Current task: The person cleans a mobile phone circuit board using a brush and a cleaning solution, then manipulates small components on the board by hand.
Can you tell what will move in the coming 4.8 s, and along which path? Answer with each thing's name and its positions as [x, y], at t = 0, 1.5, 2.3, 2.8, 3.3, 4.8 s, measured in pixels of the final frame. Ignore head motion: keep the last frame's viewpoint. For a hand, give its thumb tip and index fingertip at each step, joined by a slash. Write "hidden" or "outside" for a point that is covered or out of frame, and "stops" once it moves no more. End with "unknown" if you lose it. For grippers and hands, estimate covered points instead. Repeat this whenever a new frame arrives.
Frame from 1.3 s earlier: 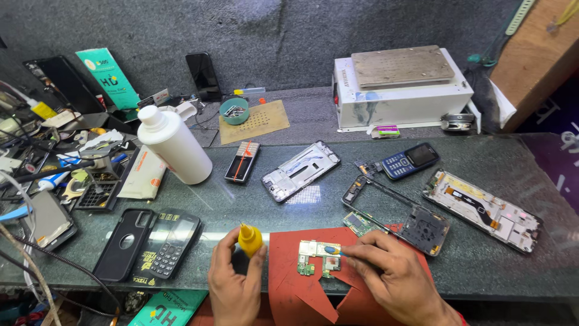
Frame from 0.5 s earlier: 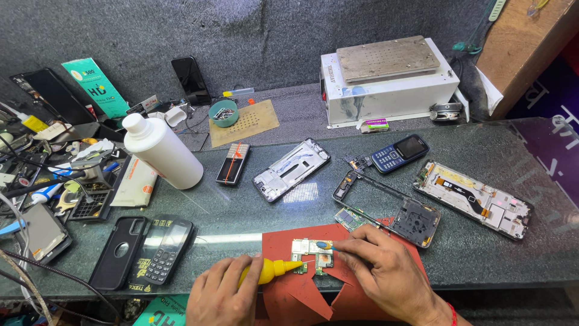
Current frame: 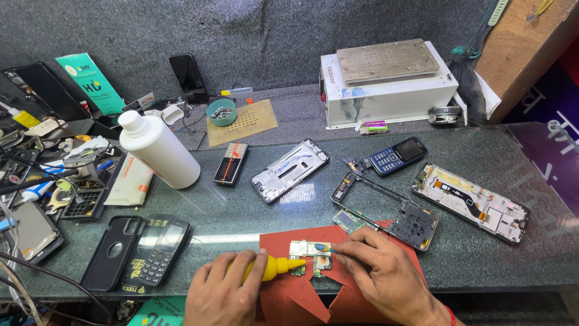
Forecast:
yellow squeeze bottle with needle tip: [271, 267] [265, 273] [264, 272] [230, 242] [215, 239] [215, 239]
toothbrush with blue and yellow head: [327, 248] [327, 249] [326, 249] [321, 257] [318, 260] [335, 269]
left hand: [256, 283]/[262, 248] [247, 287]/[256, 256] [249, 286]/[256, 255] [247, 253]/[221, 233] [301, 280]/[286, 242] [307, 273]/[277, 248]
right hand: [342, 260]/[335, 247] [345, 260]/[337, 249] [341, 260]/[335, 248] [340, 272]/[328, 256] [340, 272]/[325, 261] [361, 288]/[338, 274]

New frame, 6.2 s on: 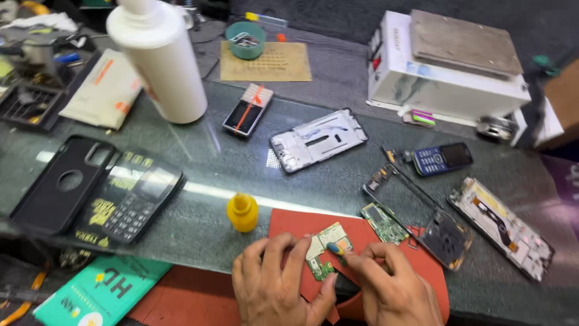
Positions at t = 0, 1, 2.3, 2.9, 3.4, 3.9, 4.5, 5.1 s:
toothbrush with blue and yellow head: [338, 251] [344, 253] [351, 260] [342, 253] [344, 264] [344, 261] [349, 265] [446, 272]
right hand: [368, 280]/[358, 266] [366, 278]/[357, 263] [365, 277]/[359, 262] [361, 280]/[354, 263] [357, 279]/[349, 265] [362, 282]/[353, 268] [365, 284]/[356, 269] [461, 286]/[456, 267]

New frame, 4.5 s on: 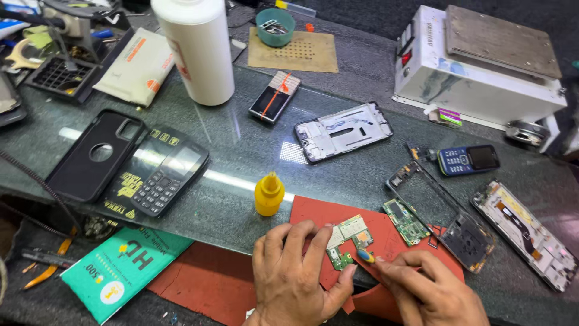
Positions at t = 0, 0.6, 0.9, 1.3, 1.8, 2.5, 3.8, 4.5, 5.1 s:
toothbrush with blue and yellow head: [368, 257] [478, 271] [369, 254] [368, 247] [365, 253] [368, 248] [370, 248] [394, 236] [367, 248]
left hand: [350, 268]/[325, 224] [350, 269]/[326, 226] [345, 269]/[333, 225] [343, 269]/[335, 229] [345, 267]/[336, 232] [346, 270]/[336, 235] stops
right hand: [383, 278]/[375, 262] [493, 287]/[490, 267] [394, 267]/[384, 252] [392, 261]/[377, 246] [389, 271]/[375, 253] [393, 265]/[377, 249] [380, 268]/[373, 250] [414, 255]/[403, 237] [387, 261]/[378, 248]

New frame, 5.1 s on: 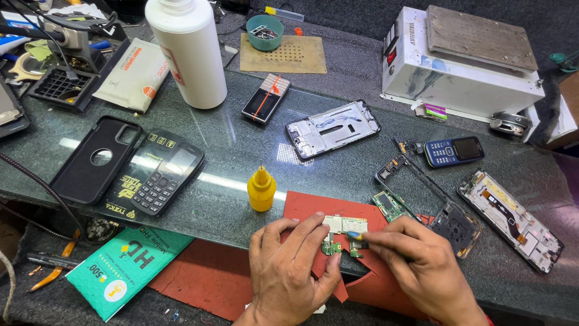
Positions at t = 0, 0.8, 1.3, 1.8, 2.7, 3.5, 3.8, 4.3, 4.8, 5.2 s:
toothbrush with blue and yellow head: [358, 236] [355, 248] [365, 253] [372, 258] [424, 270] [370, 252] [369, 256] [370, 249] [368, 253] [372, 241]
green circuit board with silver shields: [345, 230] [346, 232] [354, 234] stops
left hand: [337, 257]/[324, 227] [338, 262]/[327, 231] [344, 263]/[334, 232] [348, 264]/[338, 236] stops
right hand: [378, 247]/[369, 236] [373, 261]/[363, 244] [378, 266]/[372, 252] [392, 269]/[380, 255] [438, 279]/[437, 269] [388, 269]/[379, 253] [393, 269]/[377, 255] [385, 264]/[379, 249] [392, 266]/[375, 253] [392, 258]/[385, 242]

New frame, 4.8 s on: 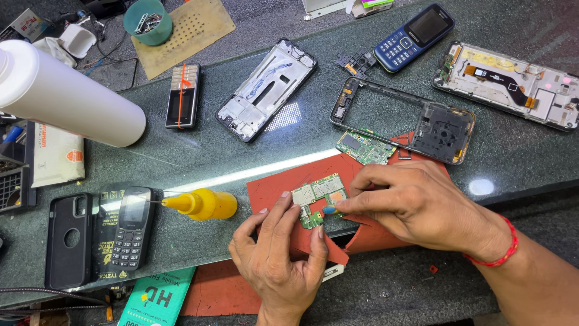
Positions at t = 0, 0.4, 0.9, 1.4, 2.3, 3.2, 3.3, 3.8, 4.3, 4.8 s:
toothbrush with blue and yellow head: [334, 209] [332, 195] [329, 200] [331, 202] [327, 200] [334, 165] [324, 184] [297, 192] [303, 201] [306, 202]
green circuit board with silver shields: [319, 195] [318, 195] [318, 195] [319, 195] [312, 199] [292, 200] [290, 202] [287, 191] [291, 190] [295, 192]
left hand: [320, 229]/[297, 207] [320, 229]/[297, 210] [319, 229]/[297, 208] [320, 229]/[298, 209] [309, 232]/[296, 224] [295, 231]/[281, 224] [292, 231]/[278, 223] [299, 240]/[283, 223] [300, 241]/[286, 223] [300, 242]/[288, 224]
right hand: [363, 210]/[339, 207] [359, 203]/[345, 191] [354, 207]/[335, 197] [353, 209]/[341, 199] [351, 203]/[332, 196] [354, 176]/[336, 170] [344, 188]/[330, 181] [325, 195]/[305, 189] [327, 201]/[305, 195] [334, 204]/[318, 198]

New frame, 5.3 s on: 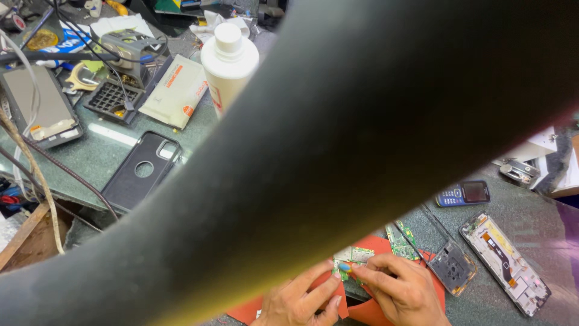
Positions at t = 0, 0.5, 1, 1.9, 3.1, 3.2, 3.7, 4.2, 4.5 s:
toothbrush with blue and yellow head: [347, 269] [350, 260] [348, 262] [351, 260] [355, 264] [350, 274] [360, 268] [357, 272] [352, 275]
left hand: [334, 296]/[336, 280] [335, 298]/[336, 277] [337, 296]/[335, 275] [332, 288]/[333, 269] [341, 300]/[340, 278] [339, 300]/[338, 278] [353, 298]/[342, 268] [348, 287]/[338, 260] [346, 286]/[335, 270]
right hand: [365, 283]/[355, 268] [368, 274]/[360, 260] [364, 277]/[357, 262] [367, 278]/[359, 261] [365, 281]/[361, 266] [365, 287]/[356, 275] [371, 285]/[369, 266] [373, 292]/[370, 275] [370, 292]/[362, 279]

